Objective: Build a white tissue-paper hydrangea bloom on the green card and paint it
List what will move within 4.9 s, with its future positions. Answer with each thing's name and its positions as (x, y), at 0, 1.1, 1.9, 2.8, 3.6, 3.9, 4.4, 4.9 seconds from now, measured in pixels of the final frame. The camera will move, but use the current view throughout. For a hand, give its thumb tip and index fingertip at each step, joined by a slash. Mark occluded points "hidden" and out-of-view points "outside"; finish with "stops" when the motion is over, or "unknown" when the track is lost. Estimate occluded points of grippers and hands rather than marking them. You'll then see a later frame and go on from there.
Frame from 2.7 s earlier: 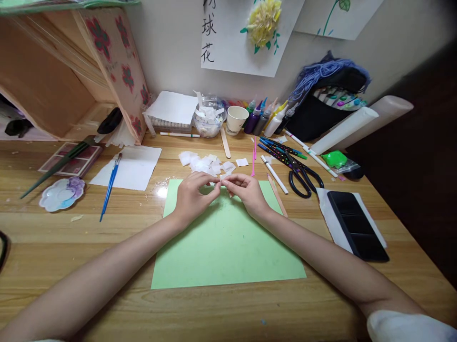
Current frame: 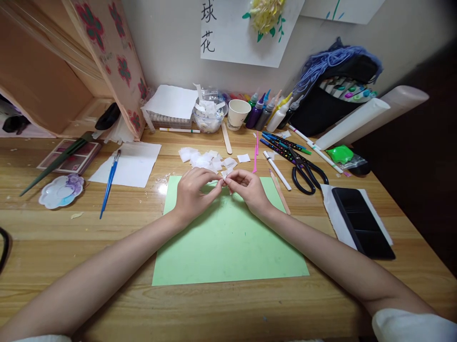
left hand: (222, 182)/(223, 183) (223, 184)/(223, 183) (203, 169)/(203, 175) (223, 181)/(231, 177) (224, 180)/(225, 181) (222, 180)/(222, 183) stops
right hand: (224, 180)/(226, 183) (224, 183)/(225, 182) (231, 180)/(235, 179) (225, 178)/(227, 180) (224, 179)/(227, 180) (224, 180)/(226, 180) (222, 182)/(226, 182) (222, 183)/(224, 184)

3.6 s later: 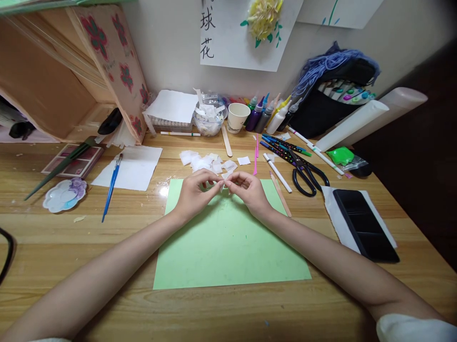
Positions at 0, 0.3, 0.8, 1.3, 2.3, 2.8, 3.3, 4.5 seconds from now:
left hand: (224, 183)/(225, 184) (223, 183)/(223, 186) (223, 184)/(223, 185) (222, 183)/(221, 185) (222, 183)/(222, 185) (222, 184)/(222, 186) (228, 186)/(229, 182) (209, 170)/(208, 173)

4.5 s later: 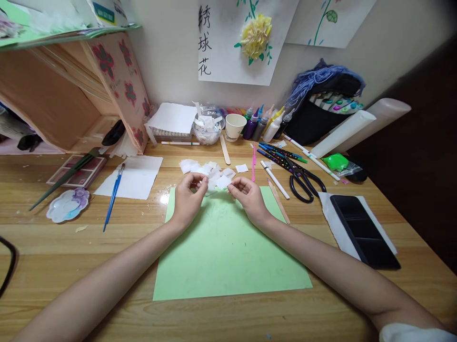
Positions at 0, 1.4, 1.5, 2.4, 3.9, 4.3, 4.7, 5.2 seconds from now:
small white tissue-paper square: (224, 184) (221, 190) (221, 189) (217, 193) (225, 193) stops
left hand: (208, 179)/(207, 181) (220, 192)/(221, 193) (219, 192)/(220, 193) (207, 187)/(210, 190) (224, 192)/(224, 196) stops
right hand: (227, 186)/(231, 189) (223, 190)/(225, 190) (223, 190)/(226, 190) (223, 196)/(223, 196) (228, 192)/(229, 195) stops

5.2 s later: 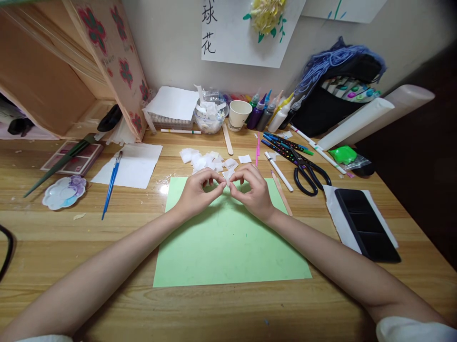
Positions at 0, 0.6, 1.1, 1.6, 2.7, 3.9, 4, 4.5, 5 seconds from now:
small white tissue-paper square: (228, 183) (228, 185) (227, 184) (227, 184) (225, 182) (224, 187) (225, 187) (223, 179) (230, 168)
left hand: (225, 183)/(225, 185) (226, 184)/(225, 184) (223, 184)/(222, 184) (221, 185)/(222, 185) (225, 184)/(226, 187) (224, 183)/(220, 191) (225, 183)/(219, 190) (223, 181)/(222, 187) (208, 168)/(208, 179)
right hand: (230, 183)/(231, 184) (230, 183)/(231, 184) (231, 183)/(231, 184) (232, 182)/(233, 184) (229, 185)/(229, 180) (226, 189)/(225, 189) (226, 188)/(226, 190) (224, 182)/(228, 184) (233, 169)/(237, 173)

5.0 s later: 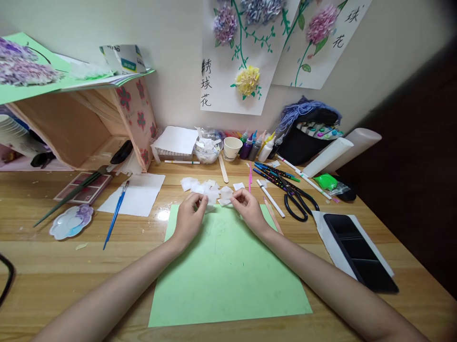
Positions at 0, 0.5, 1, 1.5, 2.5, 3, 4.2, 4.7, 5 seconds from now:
small white tissue-paper square: (239, 186) (239, 186) (221, 205) (219, 207) (219, 209) (219, 208) (227, 202) (219, 209) (219, 208)
left hand: (207, 197)/(207, 207) (204, 198)/(204, 193) (218, 207)/(217, 208) (217, 207)/(216, 209) (217, 211)/(218, 213) (218, 212)/(217, 213) (208, 205)/(206, 200) (216, 204)/(211, 212) (216, 204)/(211, 212)
right hand: (229, 198)/(233, 200) (243, 187)/(243, 190) (222, 203)/(222, 210) (220, 209)/(220, 209) (220, 210)/(223, 214) (220, 210)/(222, 213) (231, 203)/(233, 208) (222, 208)/(223, 212) (221, 210)/(224, 213)

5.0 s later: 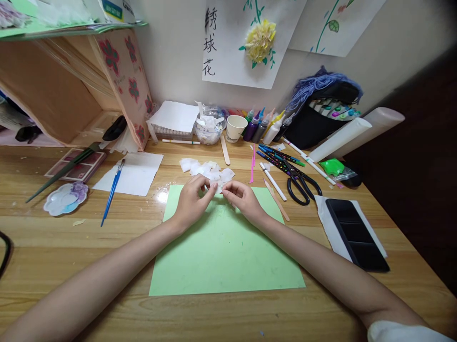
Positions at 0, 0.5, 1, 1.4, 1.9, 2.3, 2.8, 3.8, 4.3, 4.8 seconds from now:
small white tissue-paper square: (219, 189) (219, 189) (221, 189) (222, 187) (227, 177) (226, 178) (221, 184) stops
left hand: (216, 185)/(210, 193) (215, 185)/(211, 185) (220, 190)/(221, 193) (206, 179)/(206, 185) (199, 178)/(197, 169) (208, 182)/(207, 185) (214, 182)/(215, 185) (217, 190)/(217, 190) stops
right hand: (222, 191)/(224, 194) (221, 191)/(224, 193) (222, 190)/(226, 192) (227, 189)/(231, 192) (232, 178)/(235, 175) (229, 182)/(232, 183) (226, 187)/(224, 177) (224, 187)/(221, 189) stops

